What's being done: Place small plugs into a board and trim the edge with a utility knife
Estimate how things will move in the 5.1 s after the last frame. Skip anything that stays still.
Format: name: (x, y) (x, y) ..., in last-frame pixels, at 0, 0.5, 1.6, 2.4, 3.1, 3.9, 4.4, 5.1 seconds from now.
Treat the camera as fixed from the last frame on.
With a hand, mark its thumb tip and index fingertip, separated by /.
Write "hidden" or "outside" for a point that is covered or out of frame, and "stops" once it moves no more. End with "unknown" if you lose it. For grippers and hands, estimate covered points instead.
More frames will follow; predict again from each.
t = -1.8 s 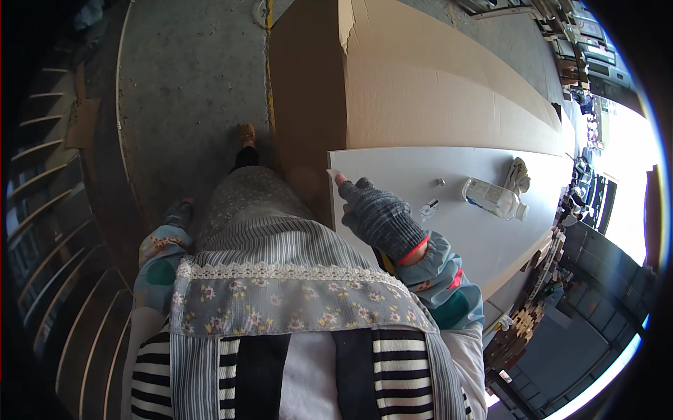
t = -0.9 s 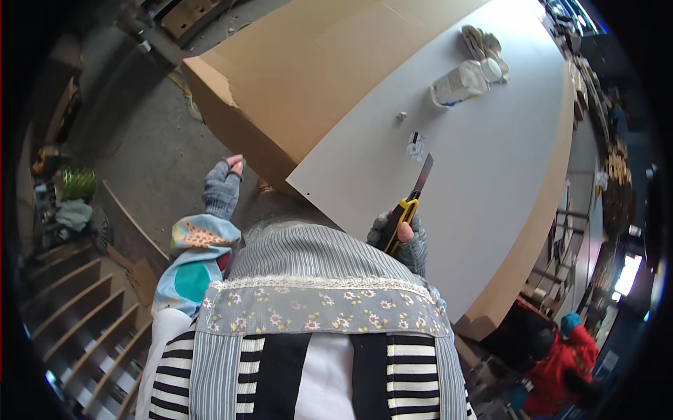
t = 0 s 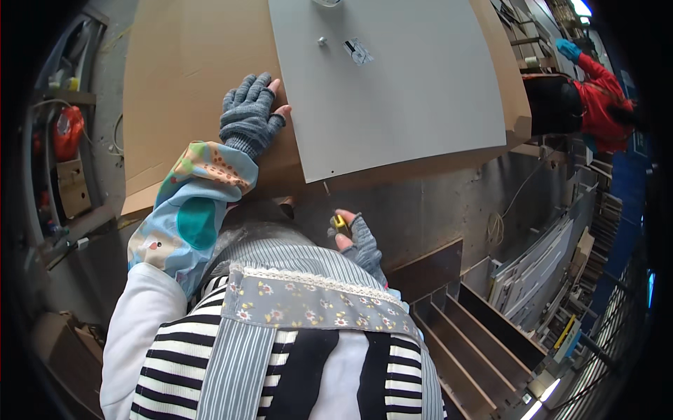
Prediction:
yellow and black utility knife: (341, 225) (308, 225) (335, 240) (323, 226) (277, 230) (299, 251) (299, 253) (310, 248)
small whitish plug: (322, 42) (322, 42) (328, 36) (294, 100) (261, 185) (254, 204) hidden hidden
left hand: (282, 105)/(274, 78) (299, 104)/(280, 66) (331, 62)/(327, 37) (263, 156)/(275, 160) (257, 172)/(264, 180) (256, 192)/(252, 198) (259, 192)/(253, 206) (270, 141)/(264, 149)
right hand: (338, 234)/(340, 211) (298, 230)/(315, 208) (342, 235)/(340, 221) (322, 220)/(323, 199) (265, 233)/(280, 204) (277, 242)/(284, 212) (280, 238)/(283, 215) (315, 222)/(310, 209)

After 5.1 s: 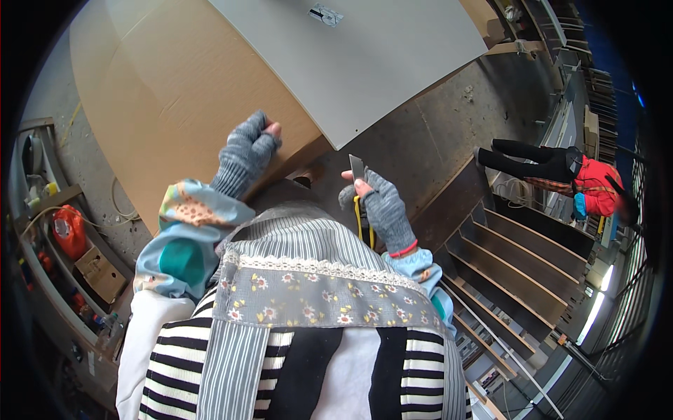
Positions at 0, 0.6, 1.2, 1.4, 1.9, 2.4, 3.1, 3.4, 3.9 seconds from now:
yellow and black utility knife: (363, 208) (367, 200) (369, 193) (371, 191) (376, 190) (381, 205) (382, 179) stops
left hand: (282, 128)/(278, 138) (294, 111)/(290, 106) (292, 112)/(288, 107) (296, 110)/(292, 105) (297, 110)/(293, 105) (294, 110)/(291, 105) (298, 107)/(298, 97) (297, 107)/(300, 91) (298, 108)/(300, 92)
right hand: (358, 182)/(347, 173) (351, 163)/(343, 168) (352, 161)/(351, 158) (356, 161)/(356, 157) (359, 161)/(360, 155) (383, 168)/(368, 166) (380, 179)/(363, 153) (372, 175)/(354, 148) (376, 182)/(358, 152)

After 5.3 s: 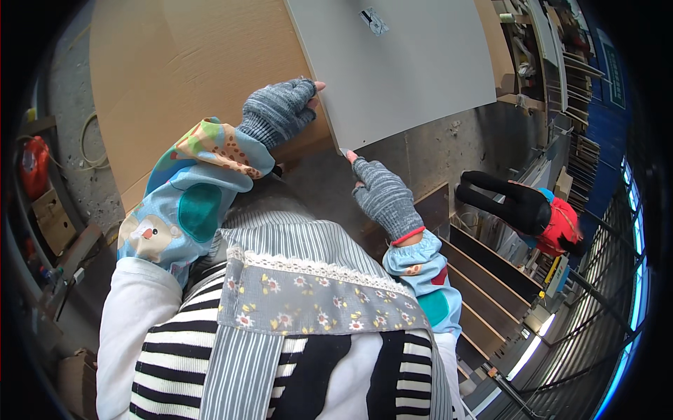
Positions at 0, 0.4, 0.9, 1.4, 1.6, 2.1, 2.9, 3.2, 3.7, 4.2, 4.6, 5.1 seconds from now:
yellow and black utility knife: (365, 186) (367, 188) (367, 187) (355, 199) (356, 203) (357, 204) (350, 202) (355, 215) (360, 214) (362, 212) (363, 211) (368, 218)
right hand: (359, 186)/(351, 154) (363, 189)/(353, 159) (359, 185)/(353, 154) (342, 191)/(348, 157) (343, 190)/(347, 158) (345, 199)/(352, 164) (336, 189)/(346, 157) (342, 202)/(349, 170) (345, 191)/(349, 160) (345, 188)/(349, 159) (349, 185)/(351, 155) (350, 189)/(353, 164)

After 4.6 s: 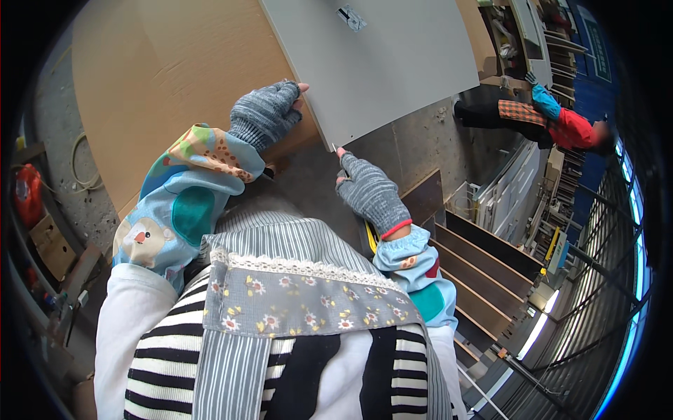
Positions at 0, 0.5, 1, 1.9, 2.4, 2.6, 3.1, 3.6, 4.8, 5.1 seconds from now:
yellow and black utility knife: (359, 205) (364, 211) (358, 211) (366, 214) (363, 213) (355, 212) (350, 216) (352, 213) (359, 212) (366, 214)
right hand: (342, 180)/(343, 151) (344, 184)/(345, 159) (337, 184)/(339, 160) (346, 175)/(346, 155) (344, 176)/(344, 157) (335, 182)/(337, 160) (332, 188)/(332, 168) (331, 184)/(333, 164) (335, 187)/(333, 167) (343, 179)/(345, 158)

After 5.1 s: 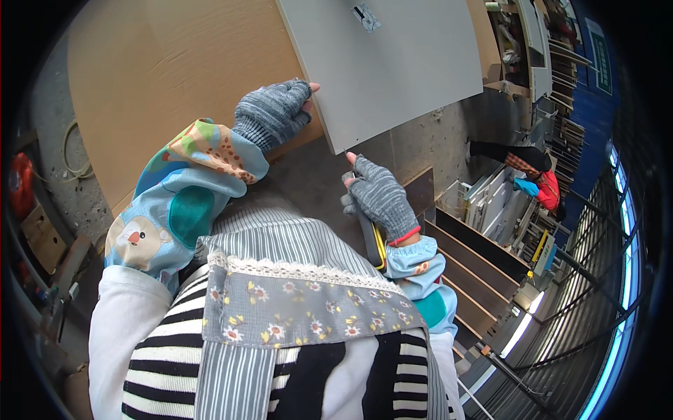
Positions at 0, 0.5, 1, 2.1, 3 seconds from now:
yellow and black utility knife: (367, 216) (366, 215) (370, 219) (333, 202) (336, 206)
left hand: (306, 104)/(316, 87) (305, 104)/(316, 87) (305, 105)/(317, 86) (302, 98)/(309, 84) (292, 118)/(292, 118)
right hand: (346, 181)/(348, 159) (348, 183)/(345, 157) (350, 184)/(347, 156) (337, 177)/(340, 157) (333, 188)/(324, 169)

